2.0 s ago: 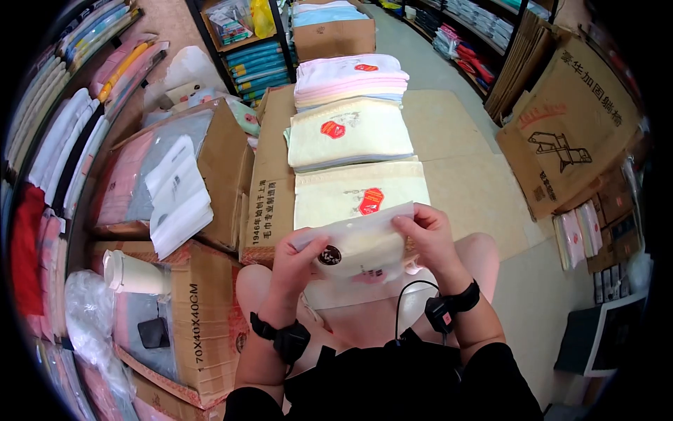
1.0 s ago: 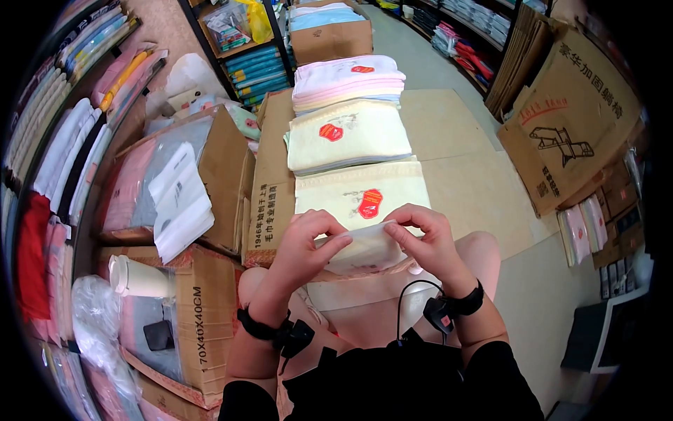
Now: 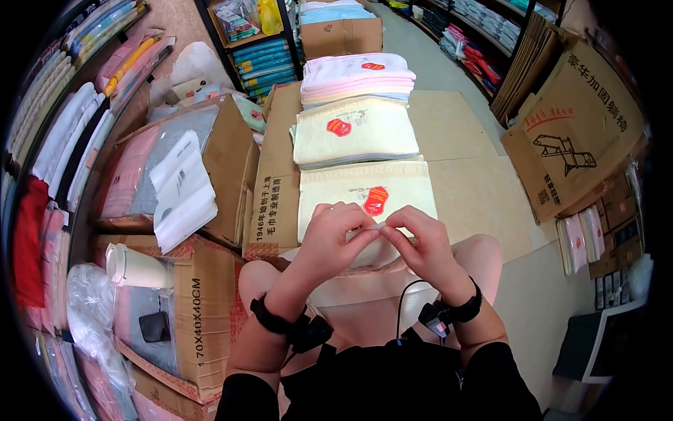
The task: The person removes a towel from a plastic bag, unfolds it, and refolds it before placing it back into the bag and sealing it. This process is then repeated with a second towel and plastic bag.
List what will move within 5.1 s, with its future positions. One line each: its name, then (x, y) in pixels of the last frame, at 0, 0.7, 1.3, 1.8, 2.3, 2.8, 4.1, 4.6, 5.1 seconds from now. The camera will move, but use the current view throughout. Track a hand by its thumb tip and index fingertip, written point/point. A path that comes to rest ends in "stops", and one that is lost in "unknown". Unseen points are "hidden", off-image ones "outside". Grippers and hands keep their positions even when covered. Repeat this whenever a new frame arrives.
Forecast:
translucent plastic bag with cream towel: (373, 253) (371, 254) (373, 260) (370, 267) (360, 267) (362, 265) (358, 245) (366, 253) (378, 242)
left hand: (376, 233)/(370, 231) (370, 234)/(364, 231) (370, 243)/(361, 243) (353, 262)/(349, 261) (308, 267)/(303, 267) (350, 246)/(348, 233) (318, 226)/(328, 222) (346, 237)/(348, 234) (325, 225)/(329, 222)
right hand: (387, 228)/(391, 225) (380, 232)/(385, 229) (384, 236)/(388, 233) (395, 248)/(398, 246) (408, 246)/(409, 244) (385, 247)/(390, 245) (414, 206)/(412, 207) (390, 231)/(393, 224) (431, 198)/(429, 201)

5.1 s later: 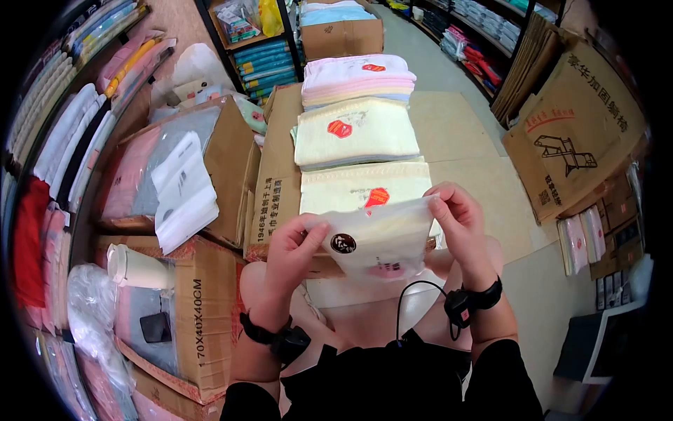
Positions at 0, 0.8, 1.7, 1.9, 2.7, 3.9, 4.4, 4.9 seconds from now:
translucent plastic bag with cream towel: (379, 243) (373, 253) (359, 261) (361, 261) (370, 214) (189, 90) stops
cream towel with red tag: (366, 187) (366, 187) (366, 187) (366, 187) (366, 187) (366, 187) (355, 201) (360, 198)
left hand: (326, 226)/(330, 223) (320, 258)/(313, 255) (333, 239)/(342, 235) (333, 237)/(340, 233) (347, 254)/(346, 237) (272, 250)/(278, 236) (317, 231)/(307, 224) (314, 224)/(307, 226)
right hand: (431, 199)/(429, 202) (426, 219)/(425, 222) (407, 226)/(420, 224) (411, 219)/(424, 215) (388, 208)/(380, 203) (224, 108)/(222, 97) (411, 166)/(406, 166) (331, 239)/(325, 211)

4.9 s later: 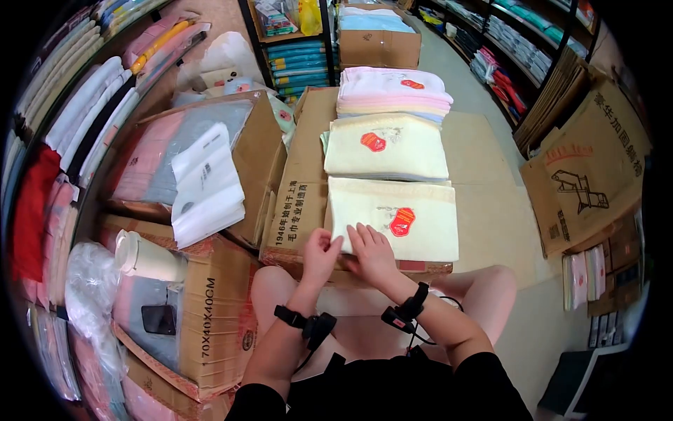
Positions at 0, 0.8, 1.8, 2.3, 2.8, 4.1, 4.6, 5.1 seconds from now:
cream towel with red tag: (393, 219) (394, 215) (395, 215) (397, 210) (442, 202) (370, 225) (380, 218) (392, 207)
left hand: (339, 236)/(332, 237) (337, 222)/(339, 221) (327, 222)/(330, 221) (325, 203)/(332, 202) (346, 182)/(360, 178) (339, 227)/(339, 222) (361, 215)/(354, 204) (392, 223)/(389, 220)
right hand: (354, 253)/(353, 225) (448, 222)/(449, 215) (442, 232)/(445, 222) (456, 200)/(455, 193) (528, 190)/(522, 179) (386, 244)/(375, 226) (398, 245)/(389, 229) (407, 252)/(400, 238)

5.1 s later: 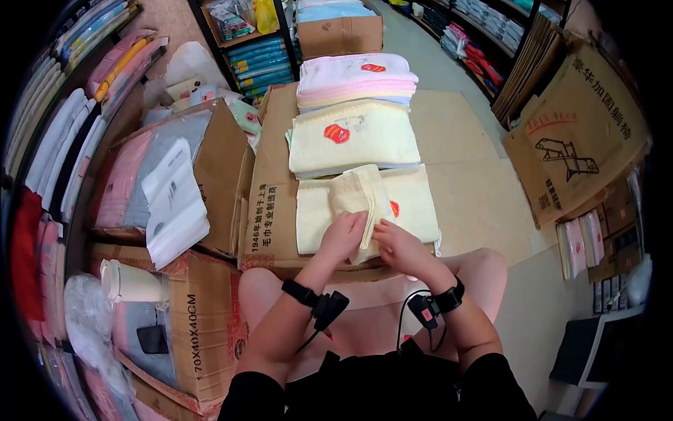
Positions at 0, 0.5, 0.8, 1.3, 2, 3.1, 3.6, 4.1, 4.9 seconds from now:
cream towel with red tag: (359, 201) (356, 203) (357, 206) (360, 206) (378, 212) (377, 229) (381, 215) (374, 194) (357, 195)
left hand: (363, 217)/(361, 213) (372, 252)/(364, 220) (362, 258)/(369, 226) (364, 250)/(363, 220) (355, 242)/(347, 225) (343, 229)/(338, 219) (341, 191)/(342, 187) (341, 174)/(342, 180) (346, 207)/(335, 205)
right hand: (382, 246)/(373, 232) (364, 208)/(368, 191) (371, 211)/(376, 199) (368, 204)/(388, 189) (396, 208)/(395, 197) (423, 203)/(421, 194) (428, 185)/(422, 184) (406, 167)/(411, 169) (364, 181)/(364, 166)

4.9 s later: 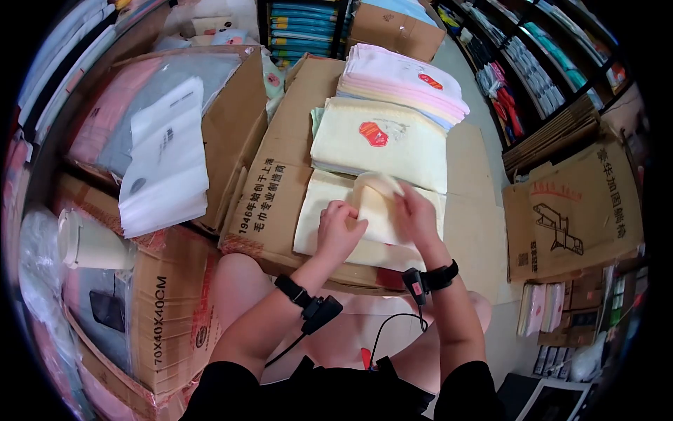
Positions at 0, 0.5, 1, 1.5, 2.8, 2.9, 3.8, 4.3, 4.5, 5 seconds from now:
cream towel with red tag: (381, 210) (394, 218) (410, 215) (388, 231) (370, 228) (355, 226) (364, 368) (362, 237) (361, 236) (411, 189)
left hand: (365, 220)/(352, 212) (380, 238)/(381, 231) (358, 241)/(366, 226) (338, 188)/(349, 178) (323, 201)/(319, 196) (311, 198)/(307, 193) (231, 326)/(231, 315) (299, 201)/(297, 195) (298, 202)/(299, 203) (283, 154)/(287, 131)
right hand: (393, 198)/(397, 182) (410, 186)/(410, 174) (453, 185)/(457, 173) (448, 211)/(443, 210) (343, 213)/(345, 197) (398, 211)/(412, 197) (471, 373)/(460, 368) (424, 226)/(425, 221) (427, 228)/(426, 227) (514, 228)/(510, 215)

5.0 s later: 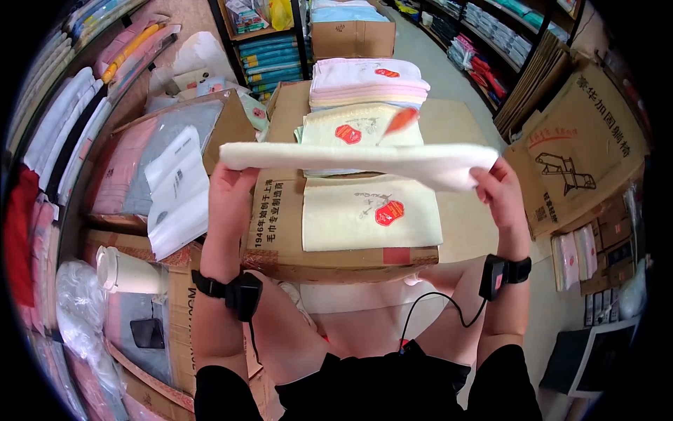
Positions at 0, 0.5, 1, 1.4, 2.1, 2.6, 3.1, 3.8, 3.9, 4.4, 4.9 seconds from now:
cream towel with red tag: (360, 160) (353, 219) (369, 138) (370, 205) (357, 211) (371, 205) (375, 206) (383, 206) (384, 207) stops
left hand: (257, 161)/(257, 145) (338, 172)/(342, 152) (327, 228)/(344, 224) (313, 218)/(312, 216) (310, 227)/(311, 232) (342, 223)/(340, 216) (360, 237)/(362, 220) (357, 241)/(360, 222) (358, 241)/(362, 222) (379, 216)/(378, 204) (379, 198)/(393, 201)
right hand: (478, 167)/(473, 158) (379, 200)/(373, 180) (433, 100)/(422, 90) (429, 217)/(426, 213) (347, 198)/(356, 176) (365, 194)/(347, 190) (357, 194)/(365, 190) (346, 206)/(340, 185) (348, 200)/(343, 181) (438, 215)/(447, 214) (435, 225)/(447, 226)

